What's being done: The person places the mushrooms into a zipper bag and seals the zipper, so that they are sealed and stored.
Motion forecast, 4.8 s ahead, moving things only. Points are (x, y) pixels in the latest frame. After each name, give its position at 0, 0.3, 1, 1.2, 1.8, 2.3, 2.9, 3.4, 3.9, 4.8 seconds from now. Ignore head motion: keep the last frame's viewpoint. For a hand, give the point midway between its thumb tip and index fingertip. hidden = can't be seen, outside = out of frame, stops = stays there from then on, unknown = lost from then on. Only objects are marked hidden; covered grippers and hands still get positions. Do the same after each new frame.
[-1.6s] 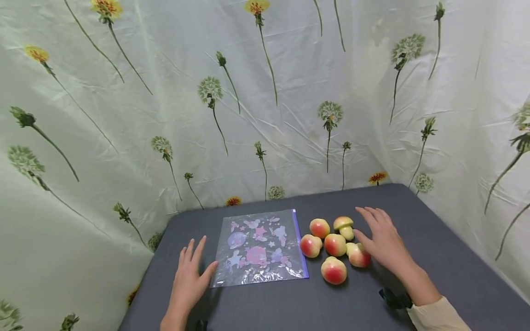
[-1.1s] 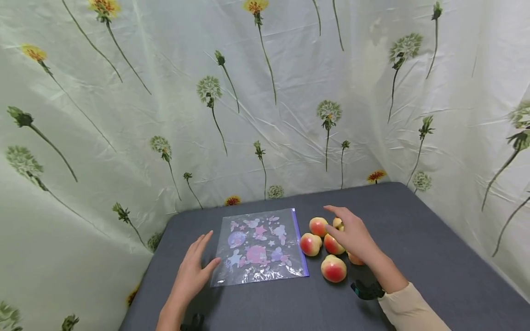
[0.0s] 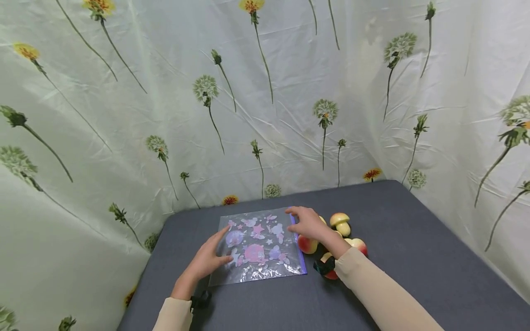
clear zipper bag with purple zip: (257, 246) (257, 246) (257, 245) (256, 245) (256, 244) (254, 244) (253, 243) (252, 242) (250, 241) (245, 243)
left hand: (228, 243) (227, 244) (225, 251) (225, 251) (224, 251) (220, 251) (219, 250) (234, 236) (263, 224) (274, 219)
right hand: (283, 222) (283, 222) (285, 226) (286, 227) (288, 236) (287, 235) (284, 227) (279, 224) (278, 219) (274, 218)

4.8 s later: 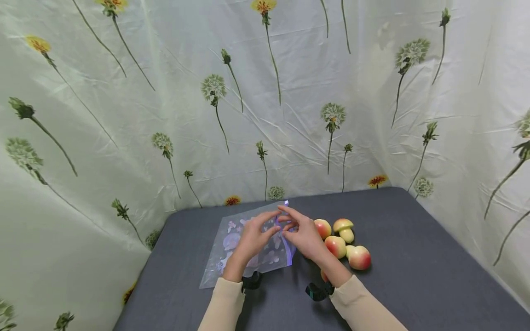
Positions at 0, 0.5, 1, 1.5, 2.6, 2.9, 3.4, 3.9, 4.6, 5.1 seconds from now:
left hand: (278, 222) (280, 223) (279, 223) (276, 224) (267, 226) stops
right hand: (278, 221) (278, 220) (277, 220) (275, 221) (288, 223) (292, 224) (300, 231) (303, 238) (307, 244) (305, 245)

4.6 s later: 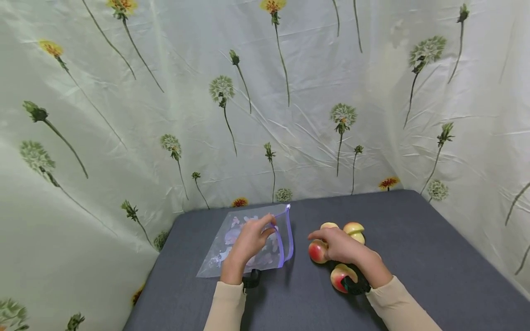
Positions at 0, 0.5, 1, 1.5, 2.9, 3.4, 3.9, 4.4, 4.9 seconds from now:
red and yellow mushroom: (319, 251) (316, 251) (313, 254) (312, 255) (308, 257) (307, 256) (309, 256) (312, 246) (308, 239)
right hand: (316, 248) (314, 249) (314, 255) (313, 252) (307, 255) (307, 255) (308, 254) (311, 245) (307, 238)

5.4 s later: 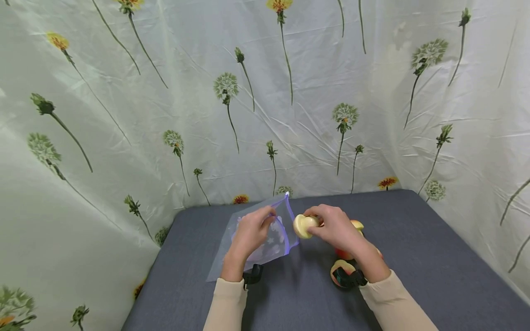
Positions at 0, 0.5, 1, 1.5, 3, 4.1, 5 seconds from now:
clear zipper bag with purple zip: (255, 235) (259, 233) (262, 233) (265, 237) (268, 243) stops
red and yellow mushroom: (306, 225) (300, 220) (294, 218) (281, 233) (258, 250) stops
right hand: (303, 226) (297, 220) (291, 217) (290, 220) (309, 223) (331, 250) (336, 274)

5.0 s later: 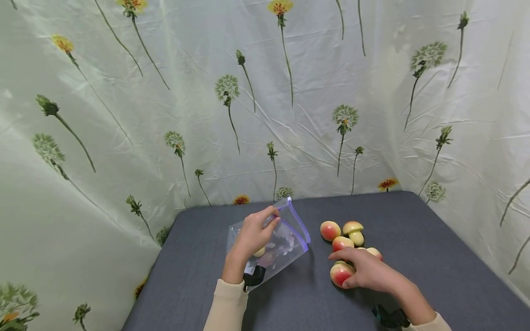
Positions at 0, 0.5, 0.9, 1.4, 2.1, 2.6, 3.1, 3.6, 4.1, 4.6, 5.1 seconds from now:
red and yellow mushroom: (342, 274) (339, 277) (334, 277) (329, 283) (325, 280) (326, 271) (325, 261) (320, 250) (314, 240) (307, 238) (300, 240)
right hand: (336, 274) (333, 281) (333, 285) (334, 286) (328, 285) (328, 278) (329, 267) (326, 255) (317, 244) (308, 241) (300, 241)

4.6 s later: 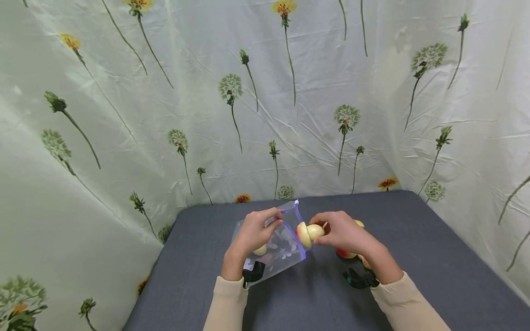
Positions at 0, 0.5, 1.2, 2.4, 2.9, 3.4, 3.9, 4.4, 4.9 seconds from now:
red and yellow mushroom: (310, 234) (303, 237) (299, 241) (273, 248) stops
red and yellow mushroom: (345, 253) (345, 253) (345, 253) (345, 253) (345, 253) (345, 253) (346, 246) (341, 246) (336, 247)
right hand: (311, 238) (303, 239) (298, 242) (318, 232) (330, 234) (336, 240) (339, 245) (337, 250) (336, 250)

